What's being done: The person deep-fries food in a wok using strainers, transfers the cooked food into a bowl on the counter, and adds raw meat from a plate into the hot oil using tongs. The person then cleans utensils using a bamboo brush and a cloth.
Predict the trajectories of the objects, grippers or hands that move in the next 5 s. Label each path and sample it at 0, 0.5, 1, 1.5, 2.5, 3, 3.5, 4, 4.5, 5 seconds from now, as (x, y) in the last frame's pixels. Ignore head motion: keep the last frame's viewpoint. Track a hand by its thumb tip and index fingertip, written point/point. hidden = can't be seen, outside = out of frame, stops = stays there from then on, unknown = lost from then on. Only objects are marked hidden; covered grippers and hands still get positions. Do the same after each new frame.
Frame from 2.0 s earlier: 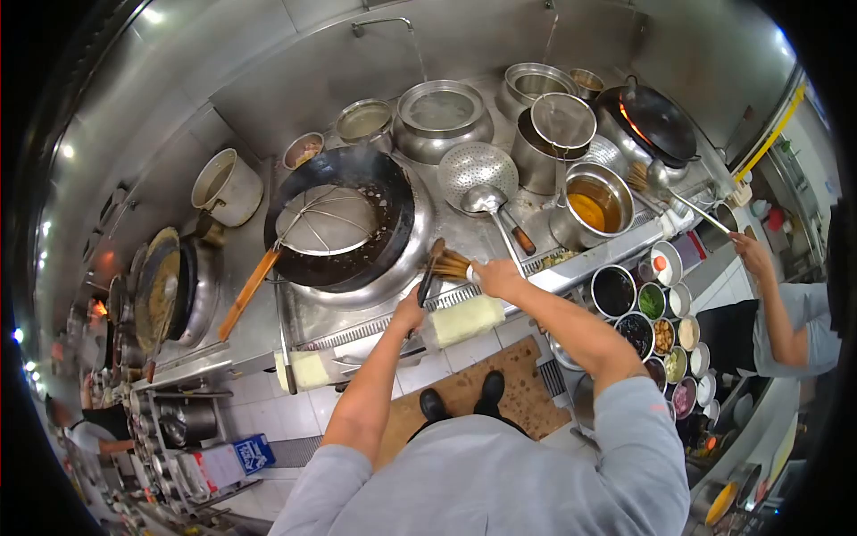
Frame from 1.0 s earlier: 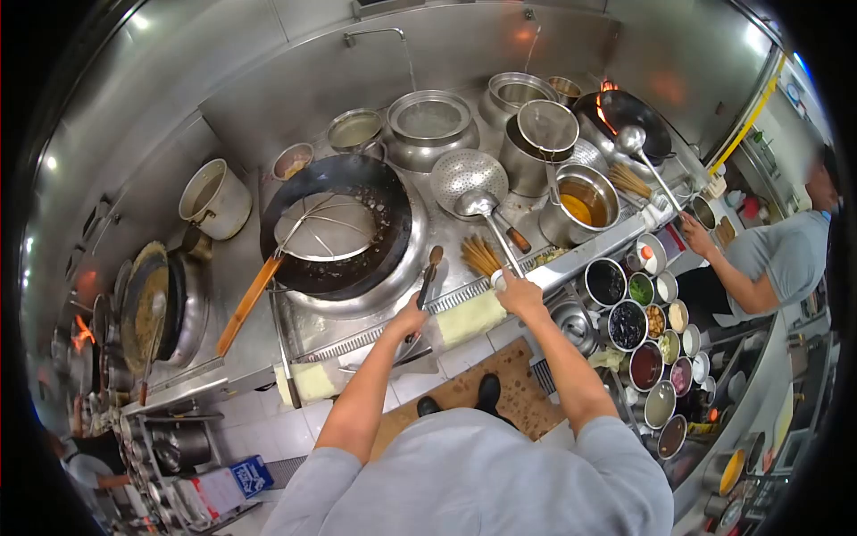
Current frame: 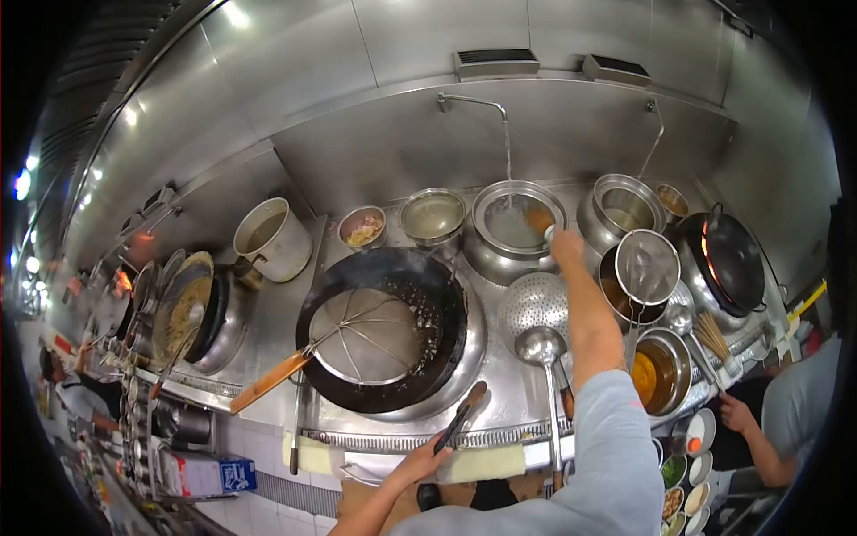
metal tongs with black grips: (461, 418) (473, 399) (458, 425) (466, 422) (472, 402) (452, 416) (463, 432) (358, 474) (336, 479) (292, 478)
bamboo wok brush: (545, 225) (525, 363) (508, 420) (531, 403) (533, 372) (496, 410) (523, 414) (535, 399) (503, 404) (505, 385)
left hand: (451, 447)/(445, 428) (453, 427)/(449, 417) (443, 448)/(436, 439) (463, 444)/(453, 437) (456, 440)/(454, 408) (438, 434)/(437, 423) (429, 462)/(434, 447) (340, 510)/(337, 483) (320, 512)/(315, 484) (290, 515)/(282, 488)
right hand: (552, 236)/(561, 224) (541, 400)/(554, 371) (514, 455)/(525, 440) (543, 443)/(559, 423) (552, 401)/(564, 382) (517, 453)/(532, 430) (517, 458)/(538, 435) (497, 457)/(526, 441) (477, 448)/(504, 434) (454, 438)/(483, 426)

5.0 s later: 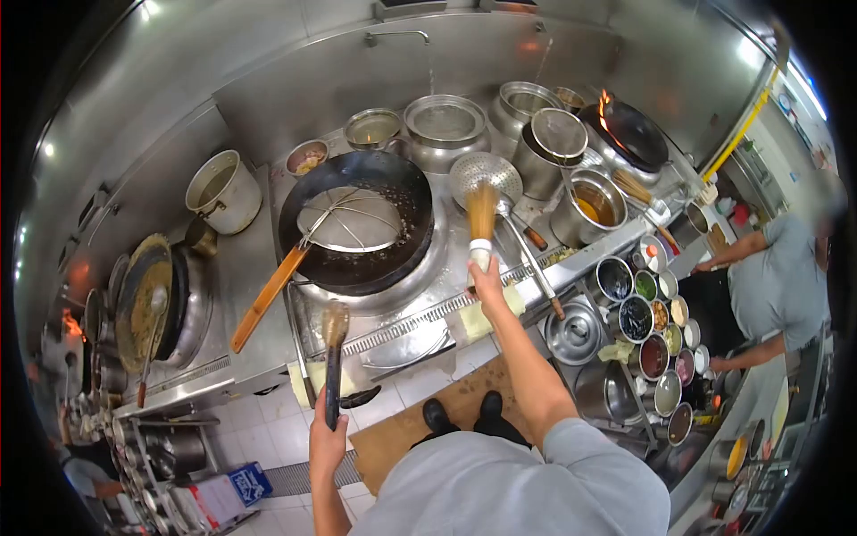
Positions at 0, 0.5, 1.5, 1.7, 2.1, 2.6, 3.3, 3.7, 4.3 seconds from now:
metal tongs with black grips: (333, 364) (372, 341) (553, 464) (536, 464) (450, 362) (461, 427) outside (547, 519) (612, 490)
bamboo wok brush: (481, 228) (475, 266) stops
left hand: (346, 415)/(326, 384) (375, 398)/(361, 369) outside/(363, 533) outside (325, 462)/(322, 451) (357, 457)/(358, 455) (437, 455)/(440, 445) (458, 449)/(460, 441) (515, 411)/(515, 401)
right hand: (464, 264)/(480, 255) (486, 299)/(500, 276) (547, 479)/(552, 478) (527, 477)/(540, 468) (445, 396)/(466, 372) (487, 457)/(496, 438) outside (537, 534)/(536, 533) (612, 495)/(612, 496)

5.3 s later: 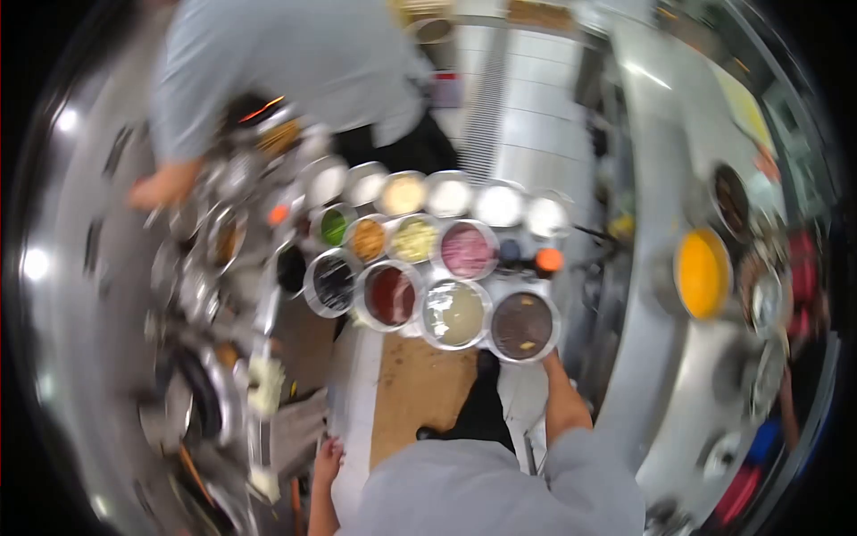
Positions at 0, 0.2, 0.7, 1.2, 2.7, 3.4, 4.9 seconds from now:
thin off-white cloth: (297, 431) (297, 431) (297, 431) (297, 431) (266, 472) (263, 480) (245, 512)
left hand: (342, 446)/(339, 437) (349, 465)/(345, 455) (379, 528)/(378, 523) outside/(370, 535) (262, 503)/(245, 499) (263, 488)/(269, 486) (260, 494)/(268, 491)
right hand: (532, 341)/(538, 332) (501, 401)/(499, 397) (462, 387)/(461, 376) (305, 432)/(310, 412) (264, 477)/(262, 476) (256, 494)/(260, 489) (182, 492)/(185, 492)

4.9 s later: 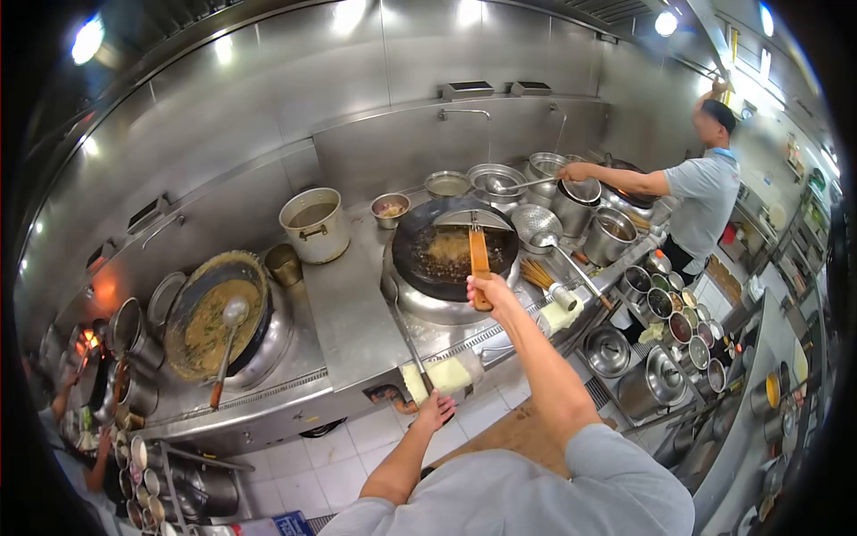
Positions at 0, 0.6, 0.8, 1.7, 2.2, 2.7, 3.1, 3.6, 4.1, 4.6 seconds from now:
mesh strainer with wooden handle: (475, 228) (499, 225) (490, 248) (473, 225) (460, 238) (513, 218) (481, 243) (483, 213) (503, 233) (471, 225)
left hand: (435, 385)/(445, 391) (415, 431)/(416, 432) (397, 522)/(396, 521) (389, 510)/(387, 508) (393, 524)/(394, 523) outside/(407, 535) outside (410, 533)/(407, 531) outside/(422, 535) (407, 526)/(407, 525)
right hand: (468, 275)/(471, 279) (512, 281)/(513, 272) (514, 279)/(513, 282) (537, 309)/(523, 284) (503, 309)/(495, 287) (527, 280)/(526, 260) (514, 276)/(511, 276) (522, 270)/(519, 255) (503, 285)/(508, 273) (497, 263)/(496, 261)

